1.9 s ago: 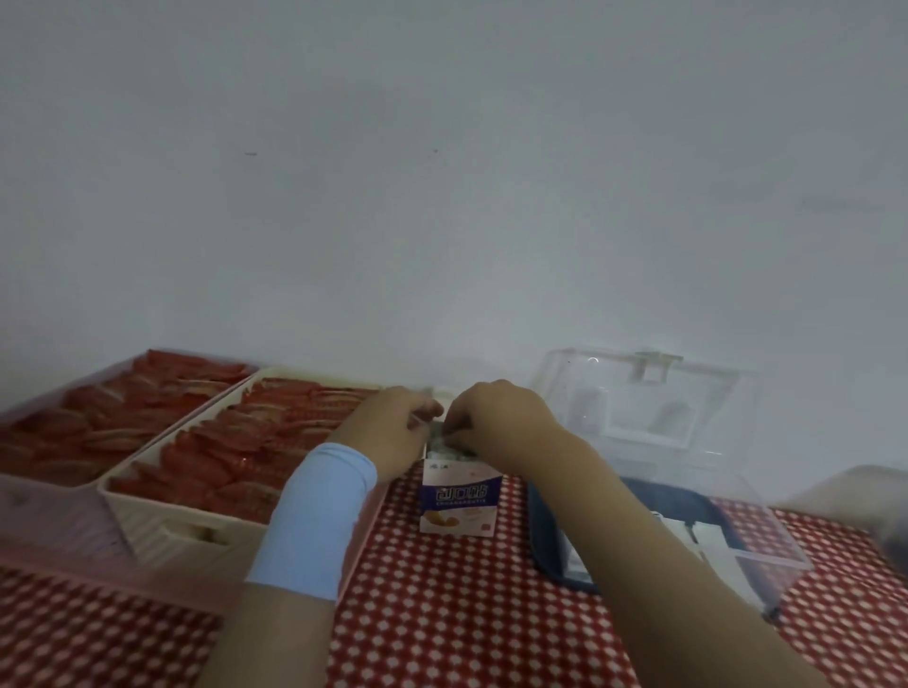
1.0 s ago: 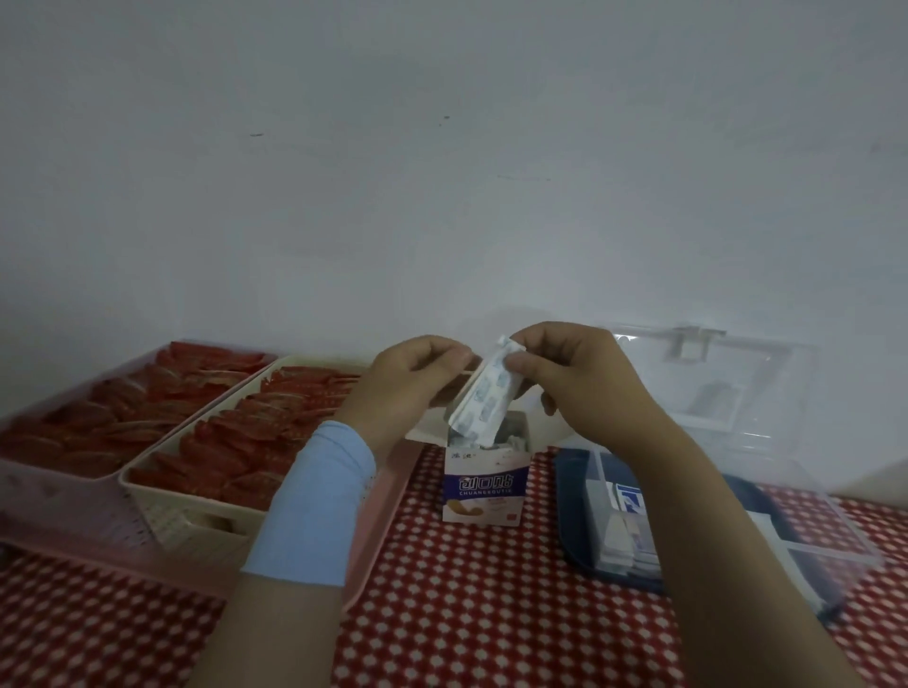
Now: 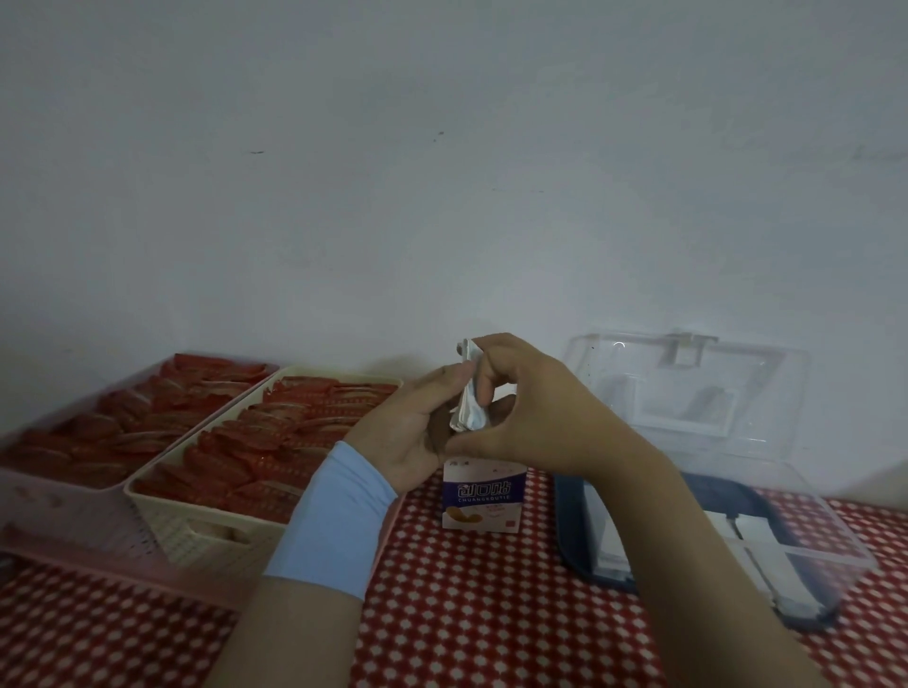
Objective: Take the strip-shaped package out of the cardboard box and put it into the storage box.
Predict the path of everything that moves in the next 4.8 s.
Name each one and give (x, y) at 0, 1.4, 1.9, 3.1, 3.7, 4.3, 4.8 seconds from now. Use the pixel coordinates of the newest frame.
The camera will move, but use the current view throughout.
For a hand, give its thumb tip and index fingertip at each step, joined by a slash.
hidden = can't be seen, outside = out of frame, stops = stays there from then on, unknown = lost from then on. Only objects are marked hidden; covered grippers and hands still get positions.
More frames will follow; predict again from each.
stack of wrapped bandage strips: (470, 389) (626, 433) (763, 467) (731, 543) (730, 551) hidden hidden
left hand: (473, 363)/(500, 366) (618, 434)/(612, 436) (766, 489)/(733, 492) (758, 611)/(729, 563) (764, 616)/(750, 563) (489, 397)/(507, 401) (443, 417)/(469, 407)
right hand: (449, 450)/(481, 407) (640, 400)/(630, 400) (782, 445)/(773, 441) (741, 499)/(760, 503) (762, 516)/(751, 518) (578, 394)/(556, 399) (480, 423)/(471, 428)

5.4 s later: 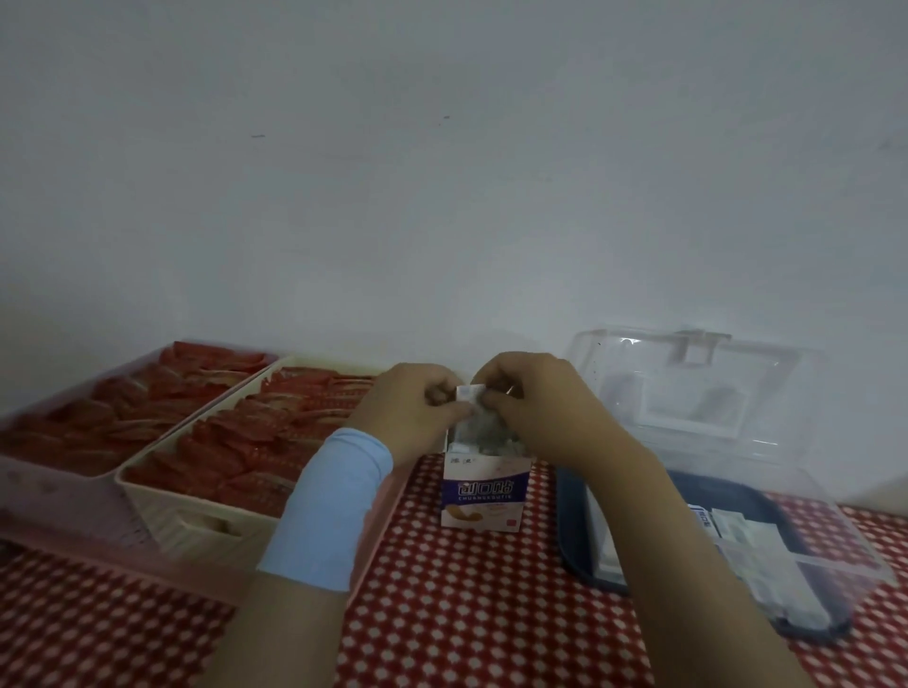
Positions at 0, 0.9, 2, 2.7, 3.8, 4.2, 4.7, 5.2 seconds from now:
stack of wrapped bandage strips: (472, 416) (461, 387) (438, 375) (440, 375) (471, 374) (474, 371) (524, 393) (647, 461)
left hand: (471, 404)/(468, 413) (471, 355)/(494, 363) (455, 366)/(437, 373) (457, 363)/(449, 373) (473, 358)/(502, 367) (477, 355)/(501, 363) (540, 379)/(551, 387) (671, 436)/(686, 441)
right hand: (482, 389)/(473, 392) (465, 382)/(468, 330) (482, 417)/(466, 418) (502, 338)/(485, 337) (446, 428)/(494, 396) (443, 441)/(489, 391) (493, 465)/(541, 417) (676, 423)/(664, 424)

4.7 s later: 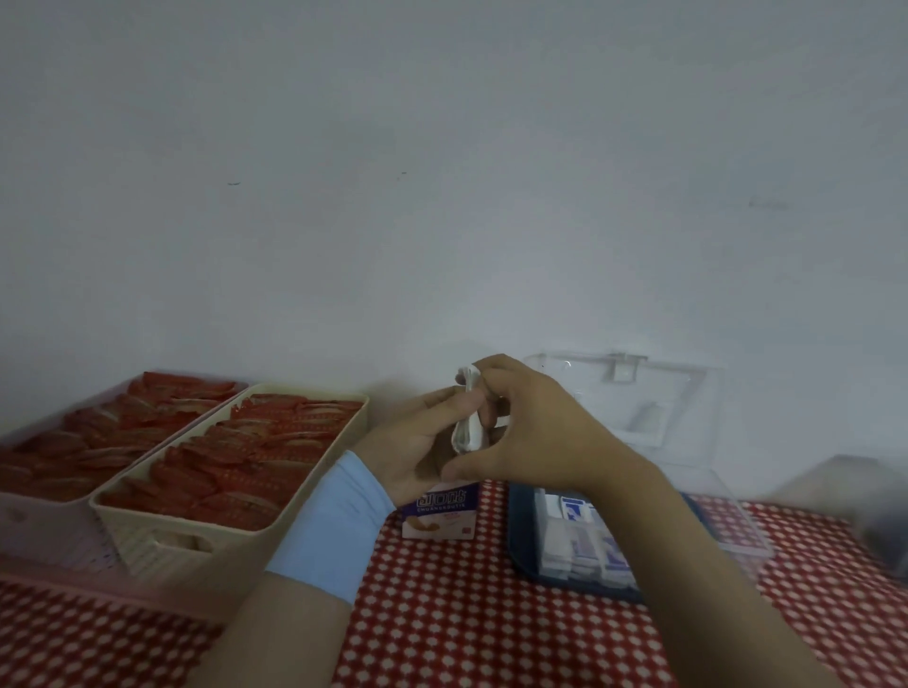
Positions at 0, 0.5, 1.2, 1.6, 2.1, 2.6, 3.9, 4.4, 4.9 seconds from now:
stack of wrapped bandage strips: (470, 410) (570, 463) (701, 466) (720, 518) (707, 558) (709, 548) hidden hidden hidden
left hand: (484, 397)/(493, 404) (586, 441)/(603, 446) (696, 483)/(689, 474) (745, 568)/(686, 526) (712, 606)/(671, 555) (739, 621)/(722, 574) (423, 439)/(438, 424) (419, 444)/(442, 439) (431, 443)/(440, 443)
right hand: (442, 473)/(484, 430) (592, 431)/(583, 432) (715, 451)/(708, 452) (727, 491)/(713, 488) (689, 507)/(699, 505) (713, 492)/(694, 476) (477, 421)/(460, 422) (458, 453)/(441, 464) (444, 445)/(433, 457)

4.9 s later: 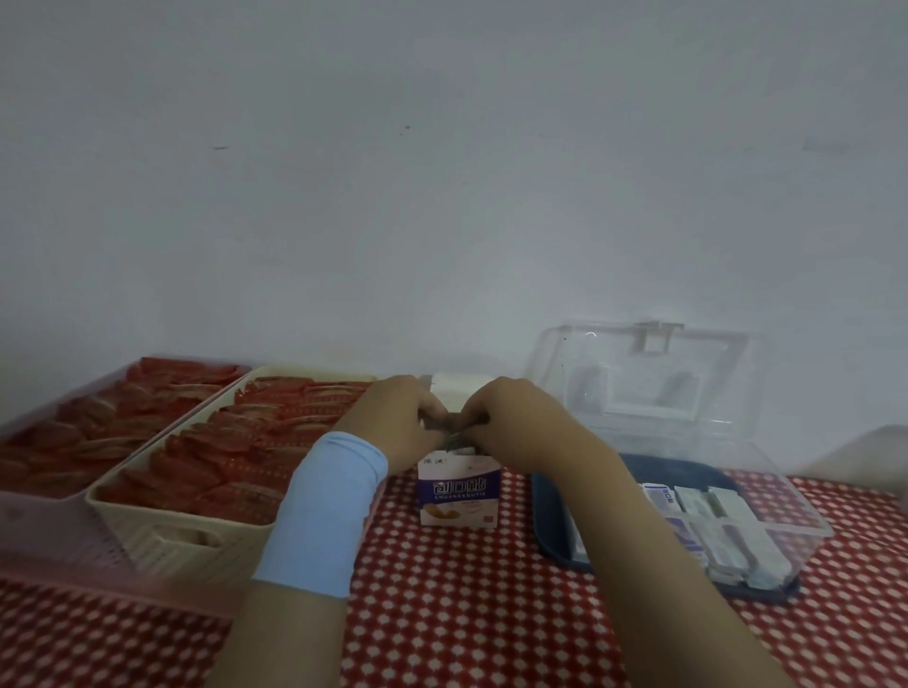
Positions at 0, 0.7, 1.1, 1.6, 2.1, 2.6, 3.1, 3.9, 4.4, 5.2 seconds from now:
stack of wrapped bandage strips: hidden (456, 407) (407, 357) (412, 366) (429, 375) (463, 392) (446, 371) (452, 376) (489, 413) (635, 440)
left hand: (448, 425)/(457, 425) (455, 418)/(443, 427) (411, 365)/(413, 358) (414, 372)/(416, 367) (441, 386)/(441, 385) (455, 397)/(471, 386) (448, 349)/(474, 352) (466, 364)/(476, 366) (512, 410)/(510, 400) (583, 436)/(567, 474)
right hand: (461, 426)/(450, 440) (458, 394)/(453, 399) (437, 428)/(433, 425) (448, 421)/(439, 416) (472, 354)/(462, 359) (468, 347)/(460, 354) (443, 374)/(466, 358) (421, 433)/(453, 386) (504, 380)/(493, 385) (651, 401)/(647, 423)

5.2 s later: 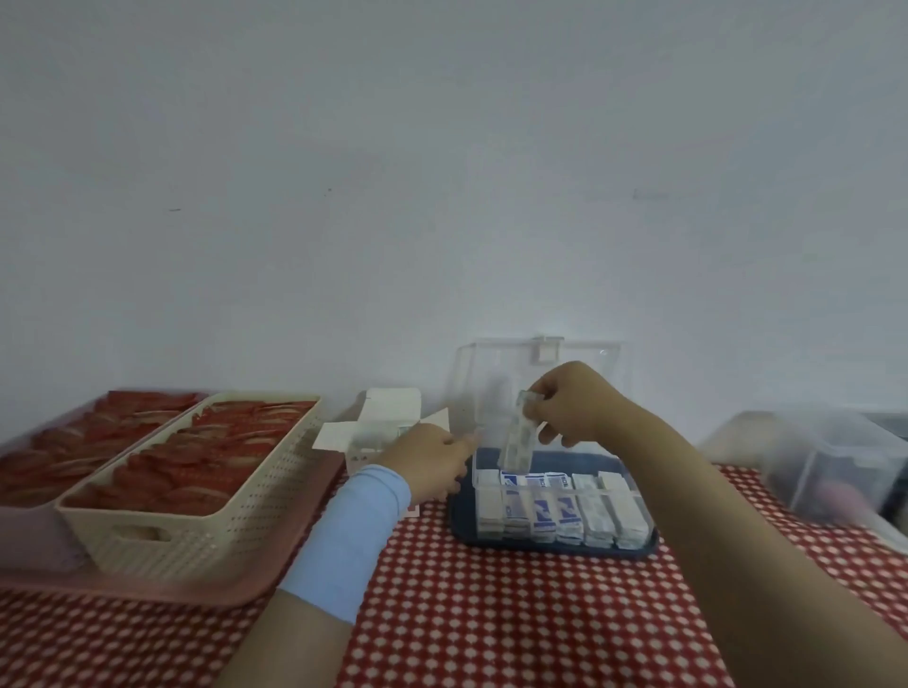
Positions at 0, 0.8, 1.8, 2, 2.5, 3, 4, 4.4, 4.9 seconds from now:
stack of wrapped bandage strips: (521, 433) (490, 486) hidden hidden hidden hidden hidden hidden hidden
stack of wrapped bandage strips: hidden hidden hidden hidden hidden (372, 423) (392, 414) (439, 415) (457, 426)
left hand: (476, 431)/(470, 465) (474, 458)/(478, 469) (349, 419)/(371, 411) (350, 421)/(375, 415) (338, 409)/(360, 399) (365, 416)/(362, 417) (385, 391)/(396, 403) (441, 386)/(470, 399) (465, 389)/(487, 403)
right hand: (531, 400)/(529, 418) (491, 471)/(503, 462) (393, 420)/(380, 422) (370, 439)/(359, 439) (362, 415)/(367, 420) (392, 407)/(382, 385) (395, 388)/(390, 384) (442, 391)/(437, 355) (456, 389)/(459, 360)

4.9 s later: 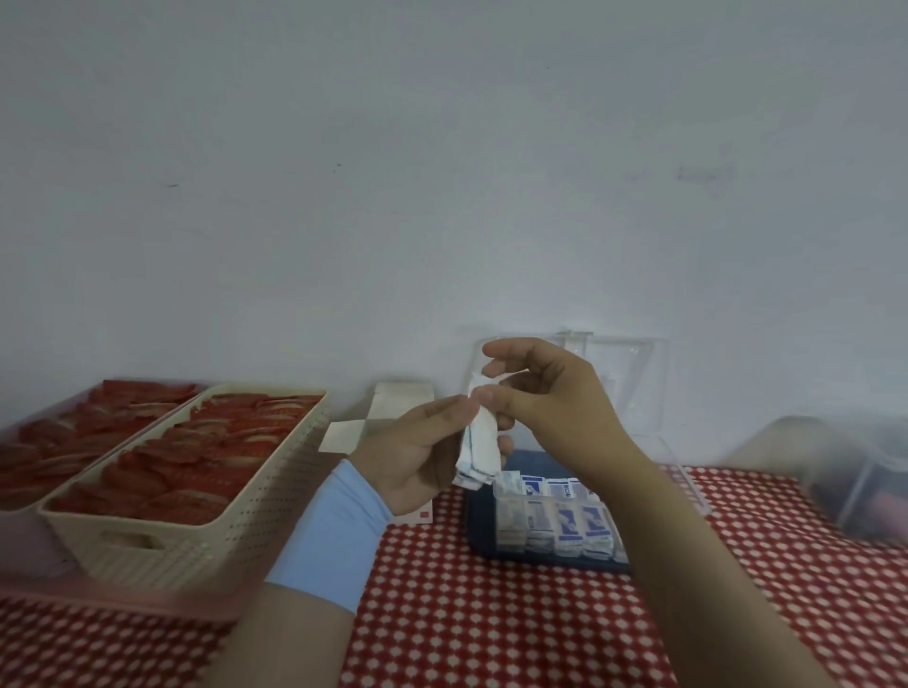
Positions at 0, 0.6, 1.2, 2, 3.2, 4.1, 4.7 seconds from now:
stack of wrapped bandage strips: (480, 431) (479, 410) (480, 409) (497, 442) (543, 490) (543, 508) (534, 505)
left hand: (490, 391)/(513, 407) (477, 384)/(505, 386) (481, 394)/(505, 394) (497, 434)/(496, 433) (524, 509)/(523, 514) (523, 505)/(523, 510) (369, 421)/(389, 413)
right hand: (479, 390)/(482, 357) (465, 456)/(492, 423) (467, 462)/(490, 422) (507, 413)/(506, 421) (540, 471)/(549, 473) (535, 473)/(556, 476) (430, 395)/(416, 397)

